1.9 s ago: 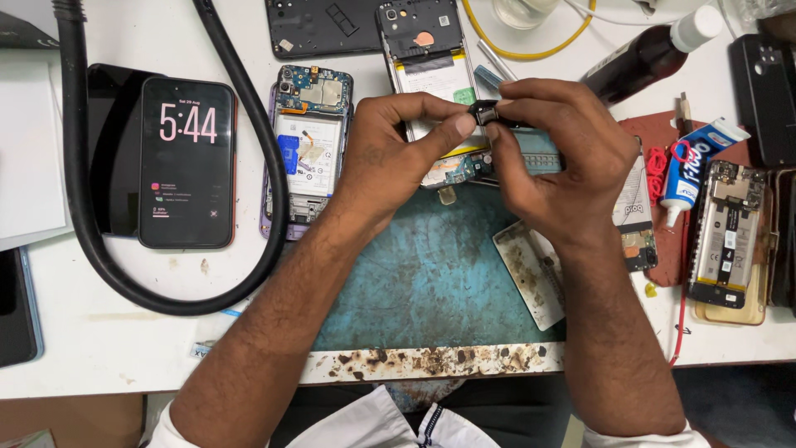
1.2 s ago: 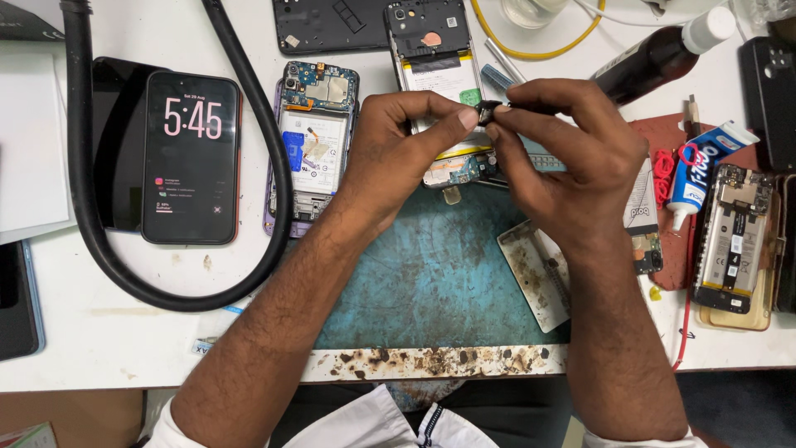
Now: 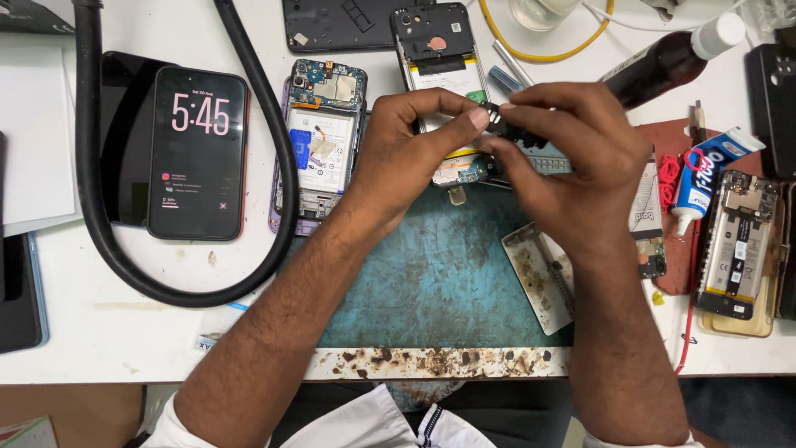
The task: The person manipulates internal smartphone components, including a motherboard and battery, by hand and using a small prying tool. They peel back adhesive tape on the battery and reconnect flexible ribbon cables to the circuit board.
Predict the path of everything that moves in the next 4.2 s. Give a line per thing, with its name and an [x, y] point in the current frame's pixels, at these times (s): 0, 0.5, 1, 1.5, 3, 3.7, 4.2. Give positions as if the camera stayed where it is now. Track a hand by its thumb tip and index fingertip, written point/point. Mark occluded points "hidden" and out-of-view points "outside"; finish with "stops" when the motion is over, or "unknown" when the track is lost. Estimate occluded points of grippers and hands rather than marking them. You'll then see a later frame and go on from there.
small black speaker cover: [515, 128] [507, 125] [502, 138] [471, 172] [469, 178] [481, 147] [498, 156]
opened smartphone with yellow-edged battery: [445, 80] [445, 80] [445, 80] [454, 94] [465, 86] [454, 68] [483, 60]
left hand: [482, 121]/[484, 118] [465, 101]/[488, 119] [442, 78]/[486, 124] [443, 80]/[449, 22] [455, 170]/[435, 6] [455, 161]/[433, 4] [463, 163]/[452, 10]
right hand: [493, 133]/[510, 106] [483, 138]/[508, 114] [477, 149]/[507, 126] [455, 192]/[462, 150] [466, 196]/[464, 169] [515, 130]/[519, 104] [526, 144]/[520, 118]

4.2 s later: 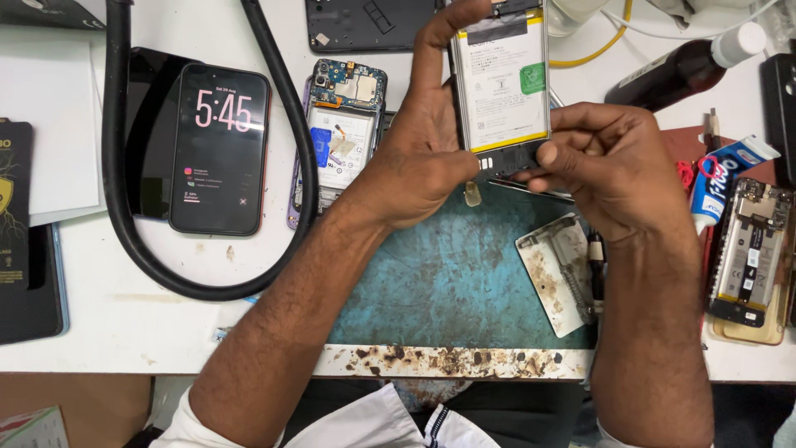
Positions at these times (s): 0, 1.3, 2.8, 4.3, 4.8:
small black speaker cover: [511, 159] [513, 134] [507, 119] [519, 131] [486, 175]
opened smartphone with yellow-edged battery: [501, 65] [532, 38] [507, 69] [524, 44] [444, 84]
left hand: [477, 166]/[472, 16] [493, 128]/[489, 96] [474, 99]/[494, 108] [479, 122]/[491, 69] [465, 126]/[500, 62]
right hand: [539, 148]/[532, 123] [509, 138]/[528, 99] [558, 101]/[520, 98] [540, 123]/[549, 64] [536, 148]/[511, 126]

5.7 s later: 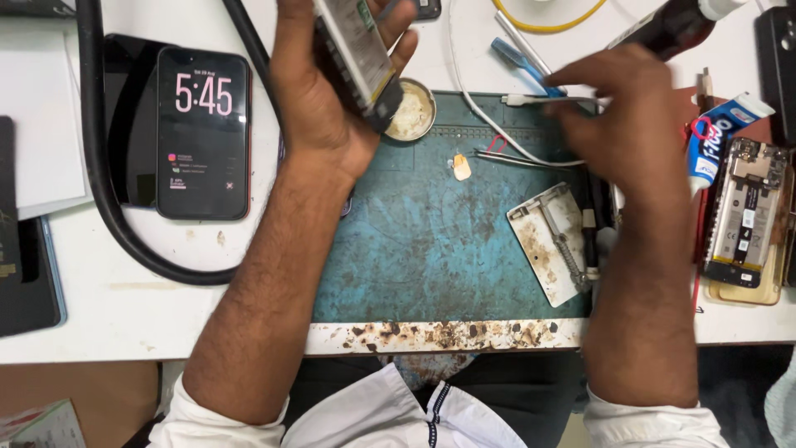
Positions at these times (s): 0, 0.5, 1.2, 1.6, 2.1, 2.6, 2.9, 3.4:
small black speaker cover: [386, 106] [440, 87] [446, 81] [458, 83] [452, 81] hidden hidden hidden
opened smartphone with yellow-edged battery: [352, 44] [384, 39] [373, 18] [372, 14] [367, 15] [396, 9] outside outside
white charging cable: [517, 148] [488, 149] [479, 144] [487, 148] [478, 153] [464, 165] [456, 157] [463, 183]
left hand: outside outside outside outside outside [397, 14]/outside [426, 28]/outside [358, 1]/outside
right hand: [556, 110]/[555, 82] [530, 75]/[533, 73] [497, 113]/[505, 115] [503, 109]/[508, 110] [494, 107]/[500, 105] [463, 125]/[507, 5] [452, 129]/[494, 0] [460, 77]/outside

